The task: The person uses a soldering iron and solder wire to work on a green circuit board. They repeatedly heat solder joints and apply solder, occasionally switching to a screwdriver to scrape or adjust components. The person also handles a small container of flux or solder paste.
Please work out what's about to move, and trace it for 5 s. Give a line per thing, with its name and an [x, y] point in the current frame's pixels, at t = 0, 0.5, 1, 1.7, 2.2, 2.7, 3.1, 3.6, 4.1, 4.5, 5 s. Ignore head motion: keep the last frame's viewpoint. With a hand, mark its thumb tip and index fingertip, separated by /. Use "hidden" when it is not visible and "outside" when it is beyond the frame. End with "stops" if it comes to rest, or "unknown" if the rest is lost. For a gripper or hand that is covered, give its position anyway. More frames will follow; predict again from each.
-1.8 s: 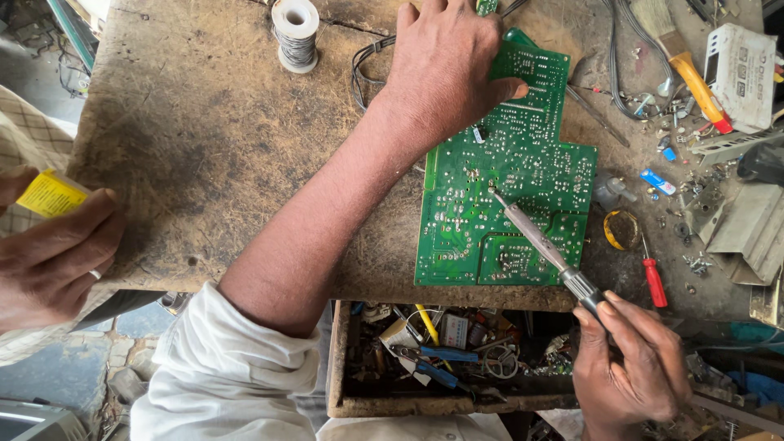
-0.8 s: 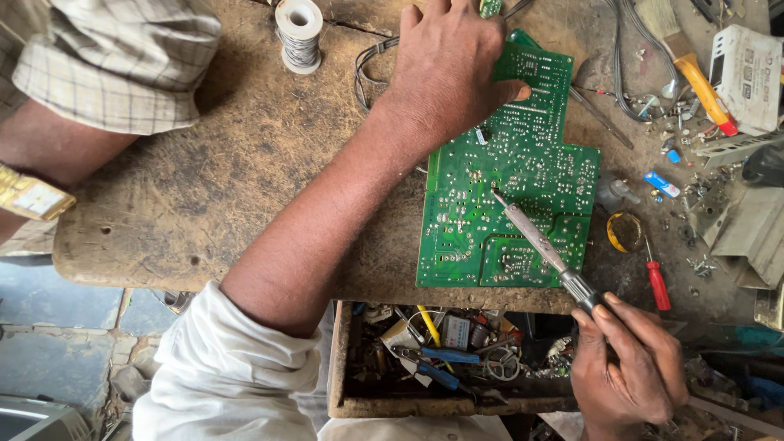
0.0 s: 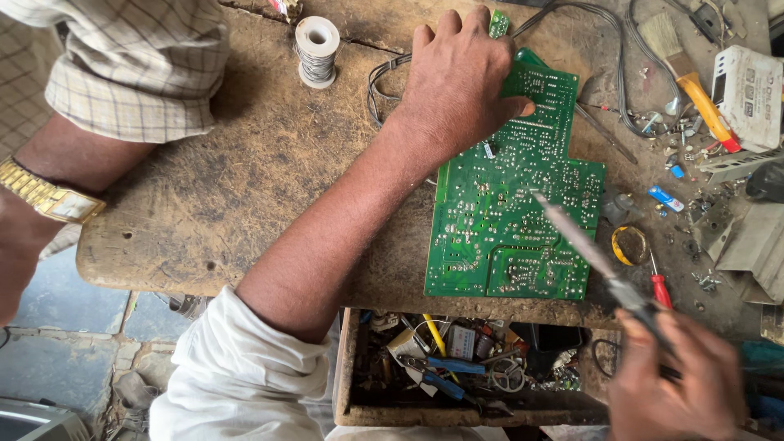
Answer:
green circuit board: [517, 187] [507, 199] [503, 201] [535, 228] [569, 265] [543, 290] [501, 272] [520, 272] [516, 261] [518, 267] [490, 262]
soldering iron with black handle: [612, 282] outside [764, 364] [754, 335] stops
small red-handled screwdriver: [660, 288] [660, 288] [660, 288] [660, 288] [660, 288] [660, 288] [660, 288] [672, 305] [712, 364] [709, 356] [676, 277]
left hand: [525, 113]/[495, 63] [520, 116]/[472, 88] [521, 106]/[478, 78] [568, 109]/[521, 64] [499, 335]/[462, 278] [462, 359]/[441, 305] [439, 389]/[418, 338] [444, 379]/[417, 321] [439, 379]/[409, 313] [440, 385]/[408, 328] [430, 383]/[402, 329]
right hand: [639, 329]/[645, 323] outside [775, 396]/outside [634, 410]/[672, 411] [626, 435]/[667, 427] [594, 388]/[642, 371] [637, 384]/[688, 377] [682, 337]/[689, 337] [713, 376]/[732, 376] [695, 361]/[710, 352] [672, 292]/[711, 286]

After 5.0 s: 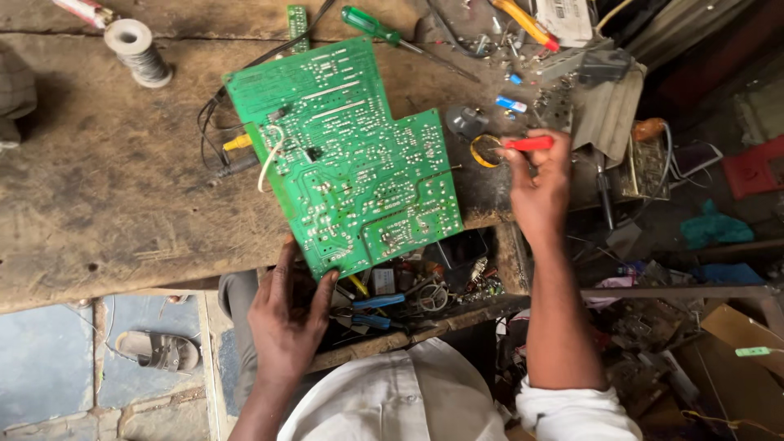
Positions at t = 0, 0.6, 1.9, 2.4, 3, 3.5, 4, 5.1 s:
green circuit board: [347, 162] [358, 157] [358, 147] stops
small red-handled screwdriver: [523, 145] [516, 137] [379, 198] [373, 204] [367, 209] [377, 210] [375, 208] [361, 215]
right hand: [511, 151]/[532, 134] [508, 143]/[520, 131] [368, 209]/[365, 196] [363, 213]/[361, 199] [361, 217]/[361, 205] [367, 216]/[366, 202] [364, 214]/[361, 204] [360, 225]/[359, 213]

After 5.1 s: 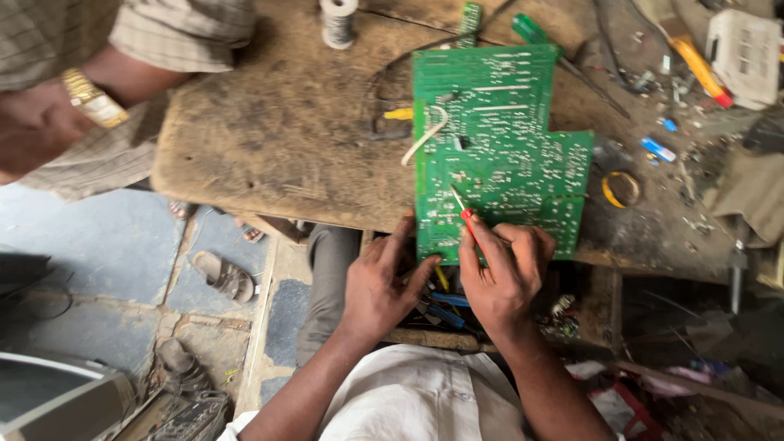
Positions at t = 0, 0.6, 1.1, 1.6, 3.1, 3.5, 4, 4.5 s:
soldering iron with black handle: [739, 260] [746, 265] [749, 268] [771, 275] [528, 228] [527, 229] [536, 225] [544, 222]
small red-handled screwdriver: [469, 219] [659, 235] stops
right hand: [472, 229]/[478, 217] [679, 256]/[702, 250] [732, 304]/[751, 301] [782, 328]/[781, 321] [552, 252]/[564, 246] [554, 251]/[567, 238] [567, 248]/[578, 235] [575, 241]/[586, 230]

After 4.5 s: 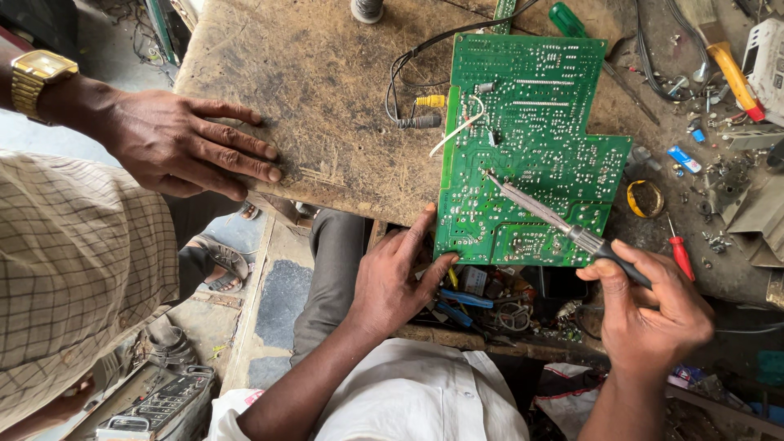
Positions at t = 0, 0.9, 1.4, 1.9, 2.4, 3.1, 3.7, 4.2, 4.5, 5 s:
green circuit board: [527, 153] [527, 153] [527, 154] [509, 155] [505, 157] [528, 154] stops
soldering iron with black handle: [579, 235] [574, 232] [574, 237] [743, 317] [698, 325] [597, 267] [569, 245] [565, 245] [570, 238] [577, 231]
right hand: [607, 257]/[620, 246] [607, 245]/[599, 234] [613, 253]/[602, 243] [766, 362]/[775, 354] [716, 362]/[726, 355] [625, 293]/[646, 294] [589, 273]/[602, 268] [584, 274]/[597, 264] [592, 271]/[601, 254] [607, 259]/[615, 248]

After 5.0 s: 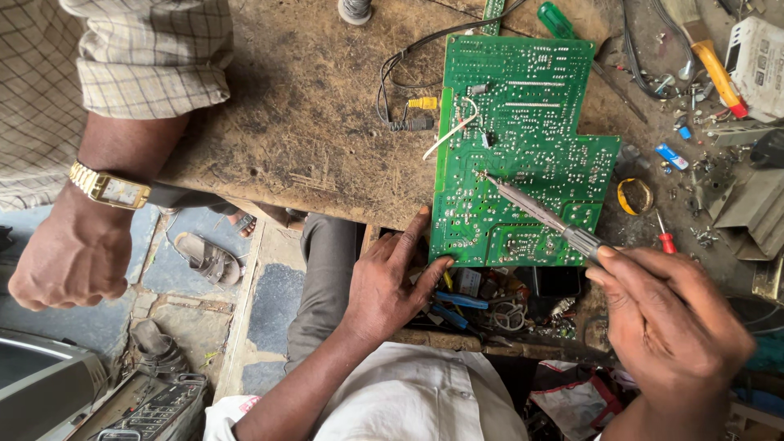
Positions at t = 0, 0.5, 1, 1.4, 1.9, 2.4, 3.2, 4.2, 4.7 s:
soldering iron with black handle: [572, 234] [584, 228] [585, 226] [581, 226] [578, 231] [574, 234] [565, 237] stops
right hand: [603, 262]/[611, 251] [625, 249]/[633, 233] [619, 240]/[621, 225] [613, 241]/[613, 225] [607, 249]/[613, 239] [602, 255]/[610, 240] [605, 249]/[595, 242] [589, 257]/[593, 242] [592, 261]/[596, 251]

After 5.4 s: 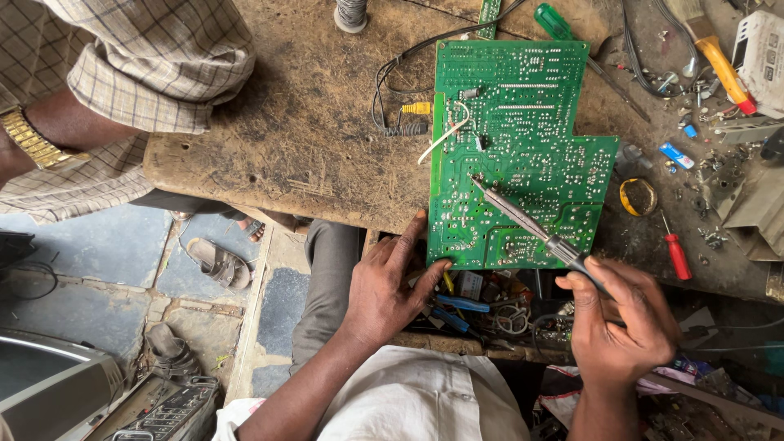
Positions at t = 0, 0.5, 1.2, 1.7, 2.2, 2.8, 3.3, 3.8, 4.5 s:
right hand: [581, 267]/[594, 257] [587, 263]/[594, 250] [590, 255]/[589, 242] [581, 253]/[580, 241] [579, 261]/[577, 247] [576, 273]/[570, 259] [580, 274]/[581, 259] [573, 272]/[577, 255] [571, 271]/[574, 255]

